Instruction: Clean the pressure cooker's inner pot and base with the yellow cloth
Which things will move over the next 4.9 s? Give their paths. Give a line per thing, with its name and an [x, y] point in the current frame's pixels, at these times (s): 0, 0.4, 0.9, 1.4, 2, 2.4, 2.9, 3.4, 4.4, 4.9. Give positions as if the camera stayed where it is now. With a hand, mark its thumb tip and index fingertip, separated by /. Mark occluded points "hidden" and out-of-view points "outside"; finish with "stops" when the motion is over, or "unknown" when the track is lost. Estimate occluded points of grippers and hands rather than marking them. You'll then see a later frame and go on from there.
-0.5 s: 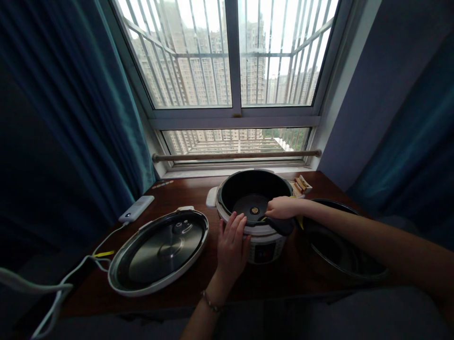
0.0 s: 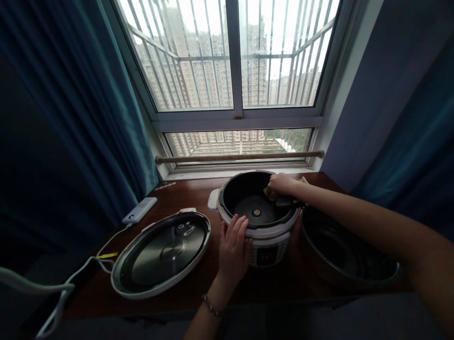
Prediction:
yellow and dark gray cloth: [277, 195] [288, 213] [261, 235] [245, 221] [229, 214] [243, 185] [246, 181] [232, 201] [231, 217] [249, 180]
left hand: [248, 239]/[249, 222] [248, 239]/[249, 222] [244, 237]/[245, 218] [263, 234]/[258, 217] [232, 210]/[237, 210] [245, 182]/[247, 180] [248, 179]/[249, 181] [234, 196]/[236, 197] [240, 214]/[236, 214] [246, 187]/[253, 190]
right hand: [275, 190]/[274, 193] [279, 197]/[279, 198] [259, 226]/[261, 226] [268, 197]/[260, 195] [280, 219]/[275, 218] [281, 222]/[275, 220] stops

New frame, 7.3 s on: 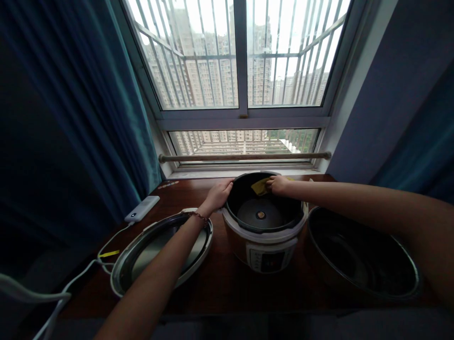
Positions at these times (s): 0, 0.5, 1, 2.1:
yellow and dark gray cloth: hidden [249, 186] [287, 215] [270, 197]

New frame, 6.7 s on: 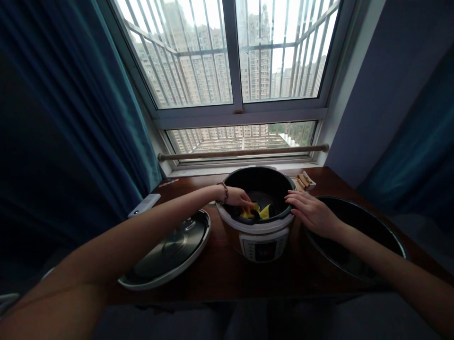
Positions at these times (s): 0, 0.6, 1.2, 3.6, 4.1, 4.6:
yellow and dark gray cloth: [255, 212] [249, 212] [246, 188] hidden [272, 198] [251, 207]
left hand: [251, 205]/[248, 210] [238, 173]/[236, 168] [239, 174]/[239, 170] [238, 173]/[239, 170] stops
right hand: [292, 210]/[286, 204] [254, 231]/[251, 231] [249, 186]/[246, 188] unknown

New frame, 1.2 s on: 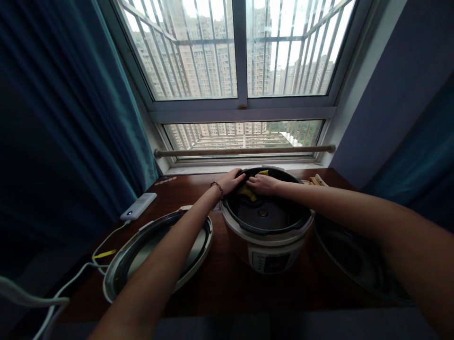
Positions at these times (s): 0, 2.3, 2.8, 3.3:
yellow and dark gray cloth: [252, 190] hidden [282, 203] [261, 213]

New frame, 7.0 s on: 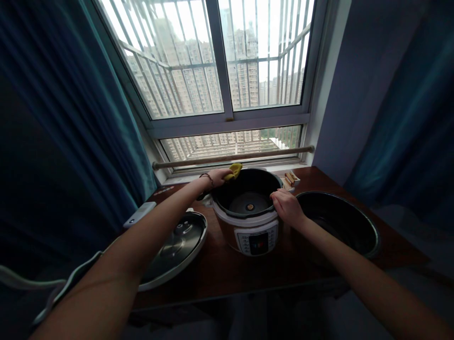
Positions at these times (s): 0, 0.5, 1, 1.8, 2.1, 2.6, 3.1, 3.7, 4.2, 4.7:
yellow and dark gray cloth: [229, 174] [218, 187] [219, 201] [256, 213] [257, 218] [221, 233] [248, 216] [274, 207] [266, 222] [273, 181]
left hand: [226, 181]/[235, 175] [215, 195]/[221, 190] [219, 217]/[225, 204] [256, 234]/[262, 222] [251, 238]/[256, 229] [216, 249]/[225, 228] [250, 229]/[251, 204] [225, 222]/[231, 211] stops
right hand: [273, 197]/[270, 202] [273, 197]/[269, 202] [273, 198]/[269, 202] [274, 198]/[268, 200] [274, 198]/[269, 201] [262, 220]/[254, 211] [253, 232]/[247, 209] [295, 206]/[287, 187] [267, 206]/[263, 208] [279, 175]/[277, 175]

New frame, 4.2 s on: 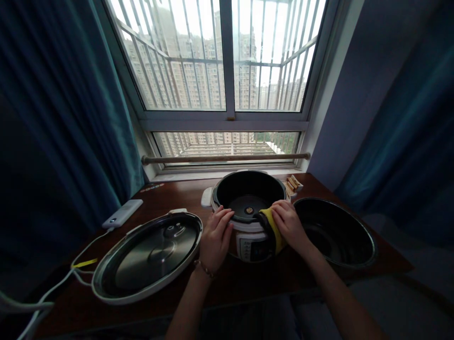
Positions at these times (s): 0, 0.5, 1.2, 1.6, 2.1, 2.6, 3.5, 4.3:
yellow and dark gray cloth: [272, 228] [275, 185] [257, 173] [265, 176] [272, 193] [264, 223] [280, 196] [212, 224]
left hand: [230, 225]/[235, 213] [230, 225]/[234, 214] [230, 225]/[234, 213] [231, 225]/[235, 213] [233, 226]/[235, 214] [232, 226]/[235, 214] [231, 226]/[234, 214] [213, 242]/[196, 225]
right hand: [274, 211]/[268, 213] [283, 179]/[280, 179] [258, 167]/[259, 168] [269, 167]/[268, 171] [277, 184]/[275, 187] [247, 218]/[244, 213] [291, 199]/[286, 196] [222, 232]/[217, 231]

